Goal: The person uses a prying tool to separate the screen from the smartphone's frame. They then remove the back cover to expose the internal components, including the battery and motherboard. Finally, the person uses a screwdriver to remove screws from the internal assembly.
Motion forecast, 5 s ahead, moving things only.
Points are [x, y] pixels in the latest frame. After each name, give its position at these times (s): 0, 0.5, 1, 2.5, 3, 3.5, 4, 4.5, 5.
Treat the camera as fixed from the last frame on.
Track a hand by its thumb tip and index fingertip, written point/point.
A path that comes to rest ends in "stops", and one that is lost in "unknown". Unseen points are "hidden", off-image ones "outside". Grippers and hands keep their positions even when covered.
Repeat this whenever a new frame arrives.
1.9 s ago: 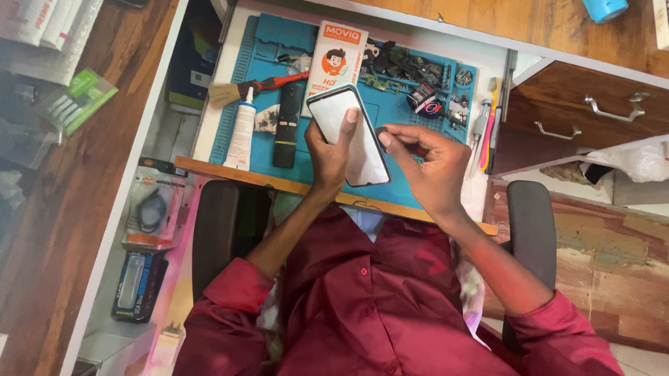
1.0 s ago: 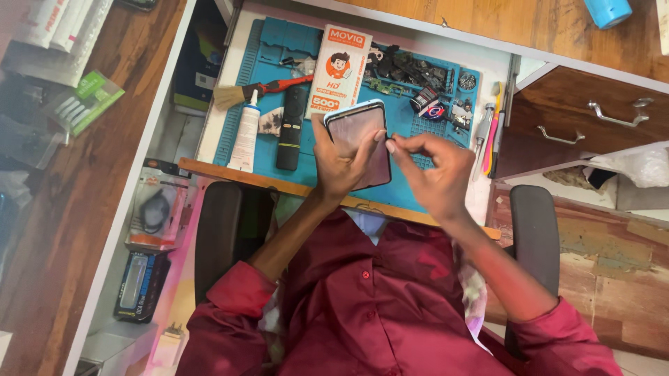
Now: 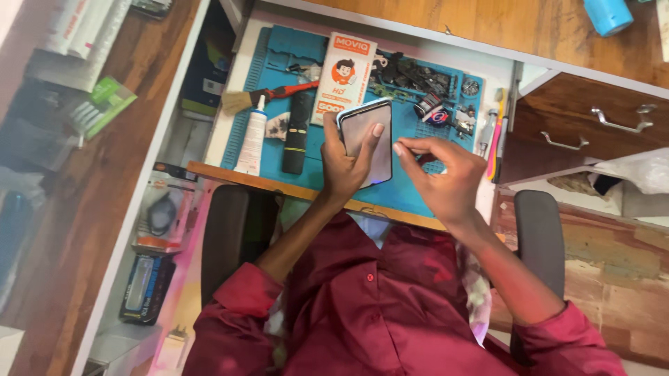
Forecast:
light blue smartphone: [366, 142] [354, 144] [357, 144] [362, 154] [361, 154] [359, 151] [361, 154] stops
small black prying pick: [395, 143] [383, 123] [379, 128] [394, 124] [394, 133] [395, 133] [397, 129] [389, 132] [392, 134]
left hand: [380, 128]/[356, 110] [343, 113]/[336, 97] [350, 113]/[343, 100] [373, 136]/[354, 125] [377, 140]/[354, 120] [372, 146]/[378, 140] [379, 134]/[360, 104] [371, 129]/[362, 112] [373, 141]/[350, 131]
right hand: [400, 147]/[406, 139] [390, 128]/[390, 117] [383, 134]/[387, 121] [401, 126]/[400, 113] [401, 134]/[401, 121] [402, 136]/[402, 126] [405, 129]/[402, 117] [398, 136]/[399, 127] [393, 141]/[403, 141]

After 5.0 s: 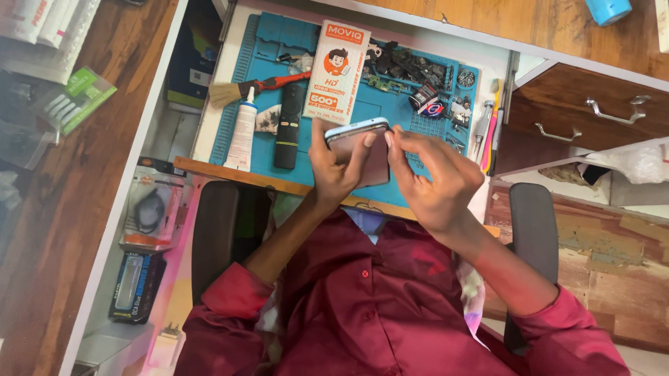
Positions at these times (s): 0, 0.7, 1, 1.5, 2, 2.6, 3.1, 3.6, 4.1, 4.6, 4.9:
light blue smartphone: [360, 151] [359, 153] [356, 149] [360, 158] [359, 156] [363, 153] [359, 152] [367, 150] [369, 146] [350, 145] [347, 141]
small black prying pick: [390, 129] [392, 130] [412, 120] [395, 123] [399, 131] [401, 132] [396, 129] [400, 134] [395, 138] [402, 128] [392, 135]
left hand: [370, 135]/[346, 126] [373, 137]/[351, 122] [367, 120]/[348, 112] [373, 131]/[356, 123] [378, 139]/[358, 120] [384, 147]/[366, 125] [383, 146]/[367, 126] [393, 159]/[362, 120] [390, 160]/[372, 104] [377, 152]/[346, 95] [375, 157]/[346, 89]
right hand: [391, 137]/[401, 136] [397, 133]/[400, 127] [419, 126]/[418, 111] [404, 129]/[402, 118] [408, 135]/[407, 124] [413, 146]/[407, 132] [410, 149]/[402, 131] [408, 142]/[408, 128] [401, 140]/[399, 128] [409, 137]/[411, 124] [398, 137]/[393, 130]

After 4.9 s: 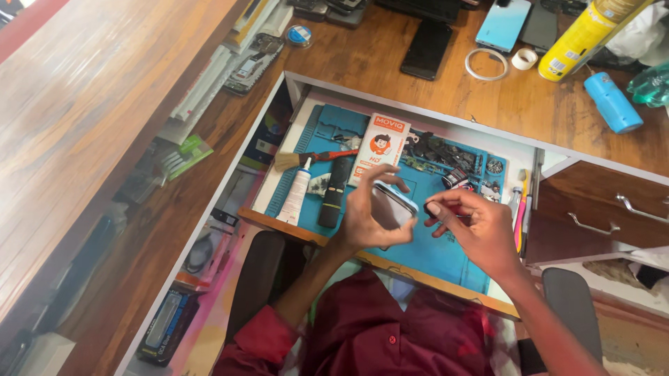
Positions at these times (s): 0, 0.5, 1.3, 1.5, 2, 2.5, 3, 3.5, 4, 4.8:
light blue smartphone: [390, 208] [410, 223] [414, 226] [414, 227] [412, 228] [420, 229] [418, 219] [428, 184] [409, 189] [361, 188]
small black prying pick: [429, 207] [425, 212] [424, 212] [424, 214] [419, 214] [429, 213] hidden hidden hidden [408, 214]
left hand: [413, 223]/[393, 168] [429, 239]/[416, 183] [435, 245]/[421, 189] [435, 243]/[420, 189] [439, 249]/[422, 203] [437, 246]/[425, 193] [429, 244]/[419, 186] [418, 193]/[373, 157] [384, 183]/[391, 172] [364, 172]/[365, 172]
right hand: [433, 209]/[430, 203] [432, 220]/[433, 205] [432, 222]/[433, 208] [431, 225]/[433, 211] [434, 234]/[428, 219] [440, 217]/[441, 206] [416, 227]/[449, 214] [465, 191]/[499, 192] [415, 222]/[432, 204] [415, 215]/[410, 205]

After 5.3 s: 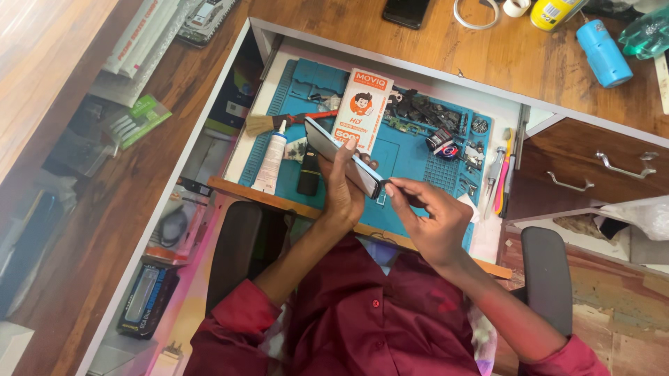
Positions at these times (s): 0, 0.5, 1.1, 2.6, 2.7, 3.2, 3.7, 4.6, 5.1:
light blue smartphone: [344, 158] [333, 159] [333, 163] [339, 148] [336, 147] [344, 152] [343, 154] stops
small black prying pick: [385, 184] [386, 185] [388, 186] [400, 181] [396, 184] [390, 185] stops
left hand: [351, 143]/[346, 135] [347, 153]/[305, 135] [359, 158]/[290, 149] [365, 143]/[319, 120] [361, 141]/[324, 118] [368, 147]/[334, 125] [366, 148]/[330, 126] [374, 158]/[318, 138] [363, 148]/[330, 130]
right hand: [392, 189]/[397, 178] [388, 192]/[395, 192] [390, 191]/[395, 194] [404, 186]/[409, 177] [399, 190]/[404, 179] [396, 188]/[394, 179] [394, 191]/[395, 181] [397, 194]/[397, 187] [397, 188]/[394, 179]

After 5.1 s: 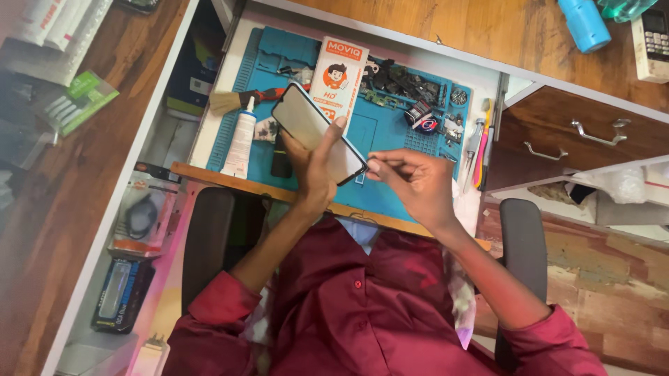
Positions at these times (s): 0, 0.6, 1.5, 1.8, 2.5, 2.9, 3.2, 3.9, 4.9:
light blue smartphone: [320, 135] [318, 138] [313, 136] [314, 132] [416, 117] [387, 163] [384, 158] [392, 161] [379, 159]
small black prying pick: [369, 164] [367, 166] [387, 144] hidden hidden hidden hidden hidden hidden
left hand: [339, 124]/[303, 104] [322, 122]/[304, 108] [311, 121]/[319, 123] [303, 118]/[319, 123] [380, 152]/[332, 85] [393, 183]/[389, 104] [391, 179]/[383, 102] [402, 178]/[387, 110] [380, 190]/[383, 115]
right hand: [377, 165]/[373, 156] [373, 172]/[375, 159] [391, 148]/[394, 142] [386, 155]/[391, 135] [474, 112]/[462, 120] [418, 136]/[404, 140] [405, 150]/[405, 153] [399, 169]/[402, 139] [416, 171]/[408, 146]

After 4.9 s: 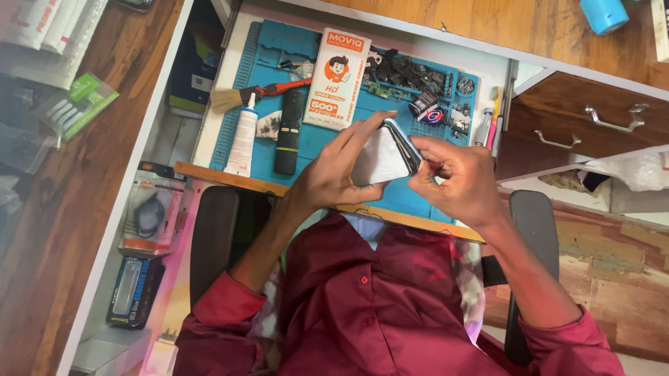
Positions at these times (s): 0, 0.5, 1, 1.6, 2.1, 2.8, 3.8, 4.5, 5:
light blue smartphone: [383, 156] [367, 152] [398, 89] [315, 124] [317, 125] [317, 132] [310, 144] [316, 145] [322, 140]
small black prying pick: hidden hidden [406, 151] [406, 152] [405, 153] [374, 154] [372, 166] stops
left hand: [383, 188]/[385, 111] [372, 184]/[387, 103] [350, 114]/[312, 67] [304, 97]/[320, 101] [317, 108]/[314, 97] [325, 116]/[290, 105] [329, 135]/[259, 124] [349, 139]/[261, 127] [357, 135]/[269, 123]
right hand: [421, 167]/[412, 142] [405, 157]/[392, 146] [454, 120]/[447, 107] [418, 158]/[414, 145] [417, 156]/[412, 148] [382, 164]/[378, 148] [379, 174]/[381, 166] [383, 173]/[382, 165] [376, 185]/[373, 175]

